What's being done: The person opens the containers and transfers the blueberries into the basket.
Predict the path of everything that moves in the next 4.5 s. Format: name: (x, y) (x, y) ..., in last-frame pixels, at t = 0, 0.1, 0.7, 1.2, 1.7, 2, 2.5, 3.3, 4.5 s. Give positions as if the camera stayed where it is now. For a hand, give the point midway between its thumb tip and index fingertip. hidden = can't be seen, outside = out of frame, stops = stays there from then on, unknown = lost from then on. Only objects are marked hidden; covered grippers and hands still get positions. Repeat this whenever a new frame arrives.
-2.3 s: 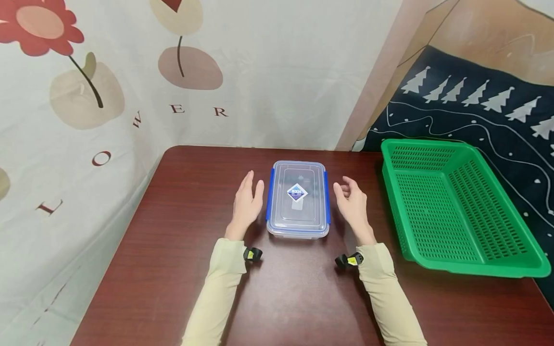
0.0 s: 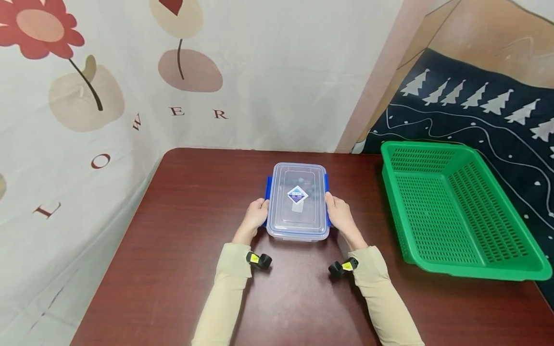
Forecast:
clear plastic lid with diamond label: (298, 200) (298, 200) (298, 200) (298, 200) (298, 200) (298, 200) (298, 200) (298, 200) (266, 195)
left hand: (260, 205) (260, 205) (260, 205) (260, 205) (260, 206) (261, 206) (259, 201) (264, 199) (230, 194)
right hand: (319, 198) (320, 199) (319, 199) (321, 201) (318, 210) (320, 210) (323, 202) (318, 200) (289, 195)

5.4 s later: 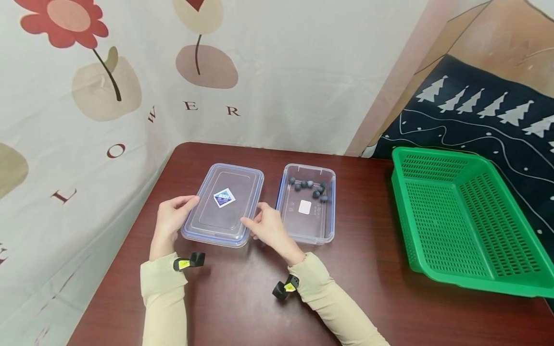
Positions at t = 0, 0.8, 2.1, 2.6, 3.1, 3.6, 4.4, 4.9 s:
clear plastic lid with diamond label: (224, 204) (220, 220) stops
left hand: (187, 198) (185, 216) (194, 202) (221, 191) (252, 185) (270, 187) (273, 184) (275, 183)
right hand: (241, 213) (229, 233) (245, 214) (273, 186) (286, 173) (288, 175) (287, 184) (285, 190)

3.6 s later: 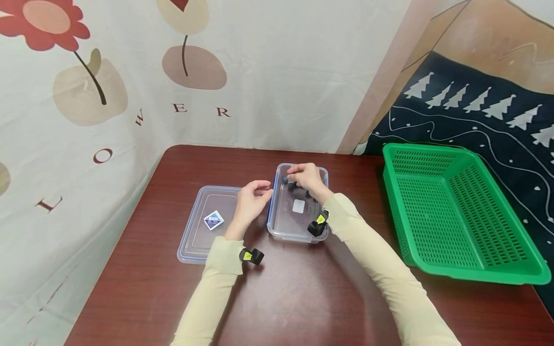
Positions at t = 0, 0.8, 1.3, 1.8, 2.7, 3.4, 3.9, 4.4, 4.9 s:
blueberry: (291, 187) (291, 187) (288, 190) (287, 186) (304, 168) (352, 152) (395, 156) (414, 166) (414, 172)
right hand: (280, 175) (280, 184) (278, 190) (278, 187) (297, 166) (345, 150) (388, 154) (409, 163) (407, 171)

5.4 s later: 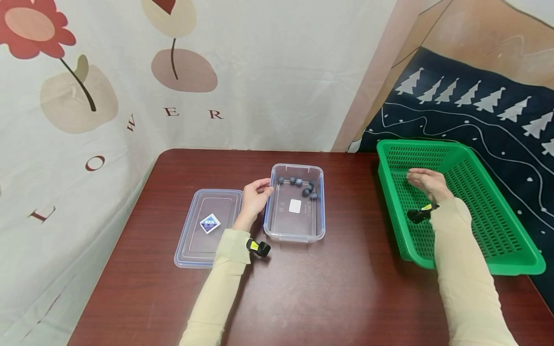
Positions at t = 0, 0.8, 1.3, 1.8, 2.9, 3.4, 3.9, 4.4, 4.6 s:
right hand: (400, 172) (396, 148) (370, 140) (332, 144) (276, 171) (273, 177) (273, 181) (271, 188) (271, 188)

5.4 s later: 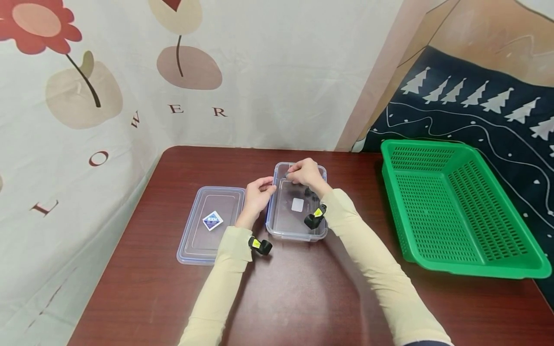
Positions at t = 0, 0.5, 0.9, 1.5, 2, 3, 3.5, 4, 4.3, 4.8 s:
blueberry: (288, 174) (302, 164) (320, 158) (346, 154) (375, 154) (425, 171) (425, 182) (419, 174) stops
right hand: (281, 176) (296, 164) (314, 157) (341, 153) (370, 153) (419, 170) (417, 182) (421, 179) (419, 170) (404, 155)

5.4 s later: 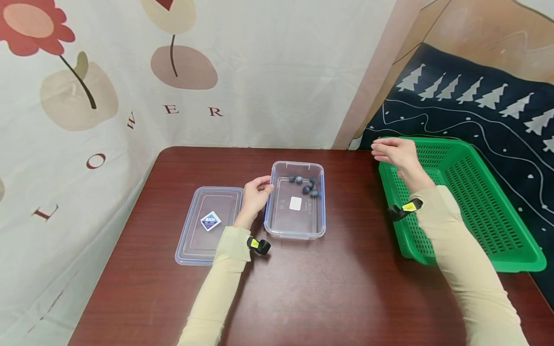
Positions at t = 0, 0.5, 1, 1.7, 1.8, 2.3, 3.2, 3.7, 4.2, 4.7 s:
right hand: (366, 144) (337, 144) (309, 151) (288, 166) (286, 167) (283, 175) (280, 182) (277, 184) (277, 182) (280, 174)

